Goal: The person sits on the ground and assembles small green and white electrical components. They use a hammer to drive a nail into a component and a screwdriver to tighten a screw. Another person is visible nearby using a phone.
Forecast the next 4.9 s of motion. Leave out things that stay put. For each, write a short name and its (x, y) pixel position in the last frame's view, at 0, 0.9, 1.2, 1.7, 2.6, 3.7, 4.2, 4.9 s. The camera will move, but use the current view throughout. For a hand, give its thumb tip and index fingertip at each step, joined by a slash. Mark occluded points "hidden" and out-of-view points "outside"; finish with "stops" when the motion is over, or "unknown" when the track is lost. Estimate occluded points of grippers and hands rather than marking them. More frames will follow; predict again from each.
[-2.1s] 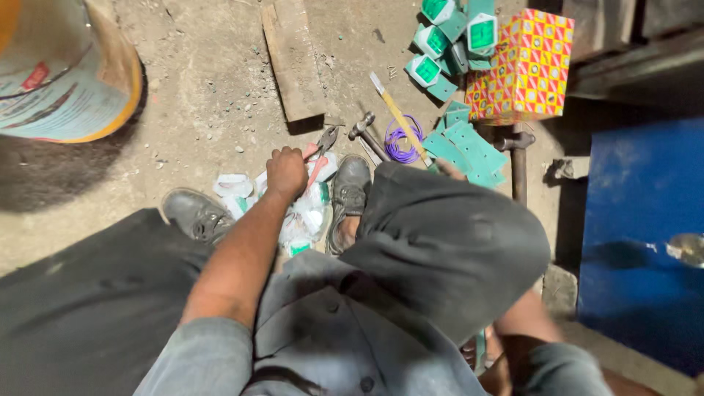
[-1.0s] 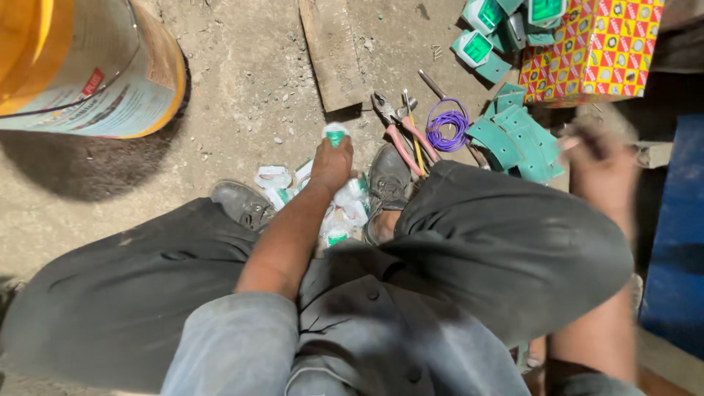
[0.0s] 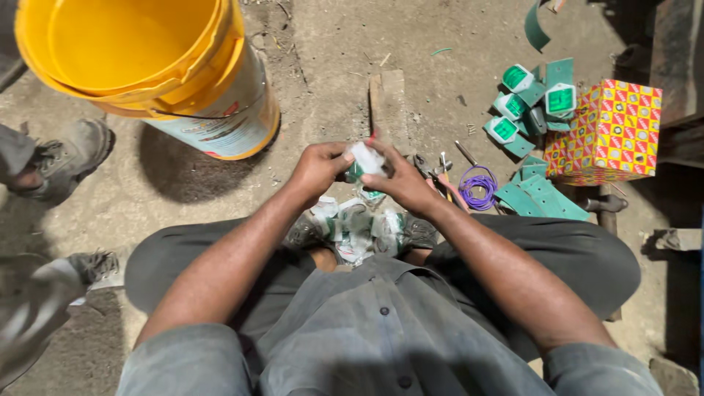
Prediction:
green and white marker light: (361, 162) (431, 132) (403, 158) hidden hidden hidden hidden hidden
curved green plate with holes: hidden hidden hidden hidden (541, 217) (380, 149) (359, 151) (353, 153)
clear plastic wrapper: (365, 157) (340, 131) hidden hidden hidden hidden hidden hidden
left hand: (352, 159)/(359, 150) (311, 122)/(309, 120) unknown
right hand: (364, 180)/(365, 142) (465, 103)/(451, 101) (426, 117)/(418, 118) (359, 162)/(356, 161) (545, 207)/(554, 201) (405, 172)/(408, 163) (378, 180)/(386, 167) (375, 177)/(372, 166)

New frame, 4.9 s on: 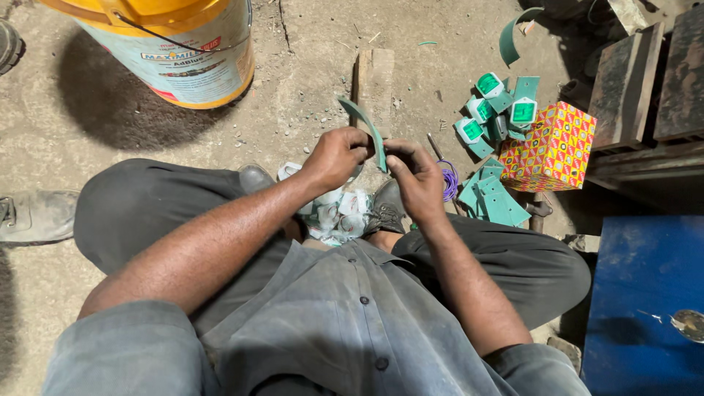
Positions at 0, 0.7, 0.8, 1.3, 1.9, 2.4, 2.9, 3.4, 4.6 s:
green and white marker light: hidden hidden (363, 173) (387, 170) (380, 145) (376, 148) (378, 153) (383, 149) (383, 144)
curved green plate with holes: (368, 130) (380, 146) (388, 147) (394, 137) (374, 151) (367, 156) (371, 160) (370, 164) (372, 156)
left hand: (367, 152)/(372, 148) (374, 154)/(372, 150) (376, 147)/(371, 142) (389, 142)/(389, 115) (390, 148)/(384, 121) (385, 150)/(379, 118) (387, 159)/(378, 124) (387, 160)/(390, 143) (389, 158)/(391, 132)
right hand: (389, 159)/(387, 147) (393, 146)/(391, 142) (397, 140)/(396, 138) (427, 110)/(420, 116) (424, 128)/(425, 119) (374, 188)/(401, 122) (358, 176)/(406, 141) (366, 178)/(402, 118) (364, 178)/(411, 119)

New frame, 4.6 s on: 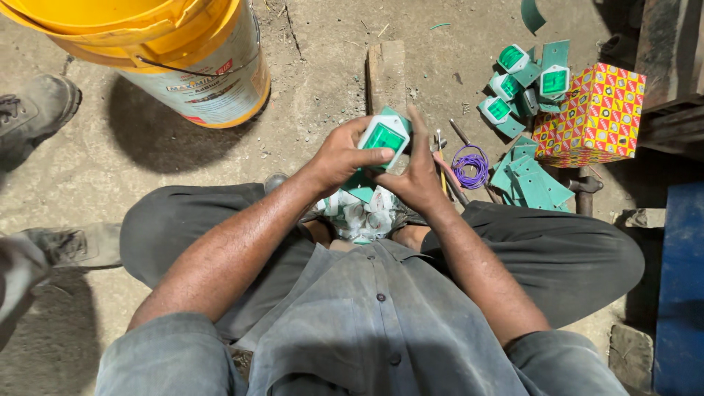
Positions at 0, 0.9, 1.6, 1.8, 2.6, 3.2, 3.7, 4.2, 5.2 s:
green and white marker light: (384, 141) (386, 142) (382, 134) (372, 114) (373, 138) (368, 135) stops
curved green plate with holes: (375, 154) (374, 159) (371, 150) (364, 128) (367, 146) stops
left hand: (390, 154)/(391, 127) (388, 145)/(394, 128) (385, 139)/(391, 120) (379, 122)/(375, 105) (375, 142)/(369, 133) (372, 136)/(369, 130) stops
right hand: (371, 177)/(410, 111) (374, 172)/(398, 110) (377, 171)/(406, 117) (419, 165)/(418, 124) (459, 126)/(469, 124) (463, 125)/(464, 125) (463, 124)/(464, 123) (387, 118)/(384, 121) (440, 176)/(444, 173)

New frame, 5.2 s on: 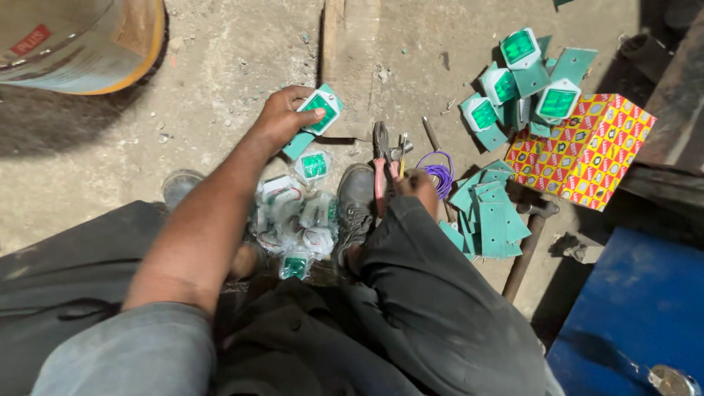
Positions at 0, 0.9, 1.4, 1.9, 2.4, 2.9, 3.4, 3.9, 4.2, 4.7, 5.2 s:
green and white marker light: (318, 112) (326, 98) (321, 100) (319, 85) (322, 89) (323, 86) (326, 87) (324, 87) (317, 92) (328, 100) (326, 113)
curved green plate with holes: (311, 122) (317, 109) (313, 112) (309, 97) (310, 103) (313, 99) (316, 99) (315, 99) (308, 105) (342, 111) (348, 111)
small ball-peen hammer: (401, 171) (405, 182) (398, 181) (427, 176) (375, 101) (352, 90) (363, 99) (368, 99) (400, 152) (405, 172) (405, 172)
left hand: (323, 113)/(321, 97) (329, 101)/(324, 85) (327, 104)/(325, 90) (325, 90)/(322, 75) (328, 93)/(311, 73) (331, 90)/(310, 74) (330, 87)/(311, 71) (330, 88)/(309, 70) (319, 95)/(310, 71) (331, 106)/(323, 82) (325, 119)/(324, 98)
right hand: (404, 176)/(410, 171) (403, 192)/(407, 185) (410, 191)/(415, 182) (428, 194)/(435, 181) (386, 125)/(385, 109) (370, 100)/(375, 78) (370, 112)/(376, 89) (372, 116)/(378, 104) (402, 162)/(409, 152) (357, 124)/(359, 109) (396, 126)/(400, 108)

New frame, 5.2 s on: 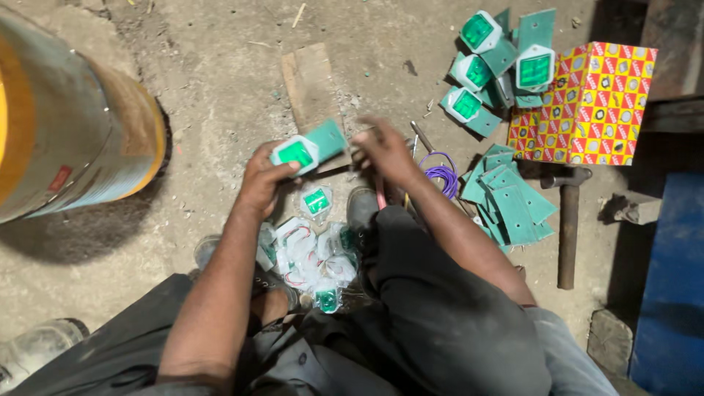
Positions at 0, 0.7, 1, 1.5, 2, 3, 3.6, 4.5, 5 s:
green and white marker light: (295, 156) (282, 136) (282, 139) (283, 132) (284, 131) (287, 133) (284, 132) stops
curved green plate with holes: (313, 147) (294, 120) (293, 123) (294, 116) (291, 113) (299, 115) (296, 115) (294, 106) (295, 109)
small ball-peen hammer: (389, 182) (389, 182) (389, 182) (389, 182) (389, 182) (389, 182) (388, 154) (340, 94) (335, 104)
left hand: (294, 163)/(291, 144) (287, 141)/(279, 127) (287, 140)/(276, 129) (289, 138)/(276, 127) (289, 135)/(279, 125) (293, 135)/(279, 126) (290, 135)/(287, 134) (289, 131)/(281, 129) (292, 131)/(273, 126)
right hand: (364, 143)/(363, 126) (415, 118)/(419, 118) (403, 110)/(406, 111) (346, 133)/(351, 123) (304, 108)/(300, 107) (403, 163)/(411, 160) (388, 167)/(392, 163) (347, 127)/(345, 106) (345, 134)/(345, 112)

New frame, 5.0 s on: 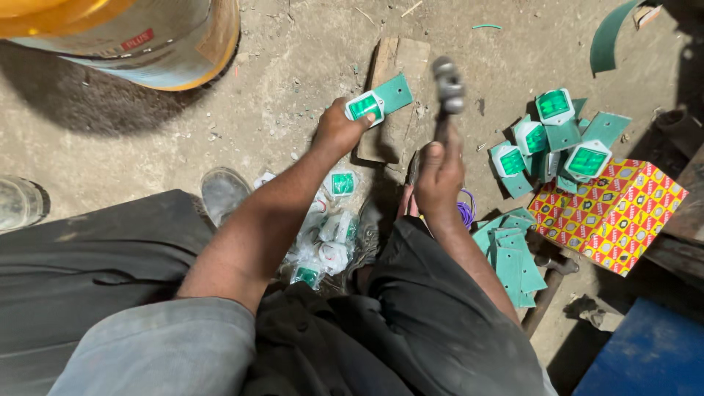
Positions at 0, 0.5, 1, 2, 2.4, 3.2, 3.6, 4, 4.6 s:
green and white marker light: (364, 108) (364, 107) (362, 108) (358, 104) (361, 105) (363, 106) (361, 109) (364, 116) (433, 199)
curved green plate with holes: (384, 98) (384, 97) (384, 99) (379, 88) (383, 94) (383, 98) (383, 100) (383, 106) (455, 191)
small ball-peen hammer: (444, 114) (441, 120) (425, 90) (392, 64) (398, 105) (407, 116) (391, 126) (467, 222) hidden
left hand: (372, 115)/(353, 102) (371, 116)/(350, 105) (369, 116)/(351, 100) (366, 117)/(358, 102) (367, 112)/(357, 96) (370, 115)/(359, 102) (368, 120)/(358, 106) (368, 125)/(359, 116) (421, 208)/(407, 180)
right hand: (433, 145)/(440, 125) (427, 148)/(431, 131) (418, 121)/(432, 92) (380, 104)/(386, 94) (404, 125)/(411, 95) (410, 144)/(416, 111) (405, 147)/(410, 116) (458, 232)/(469, 216) (422, 208)/(425, 191)

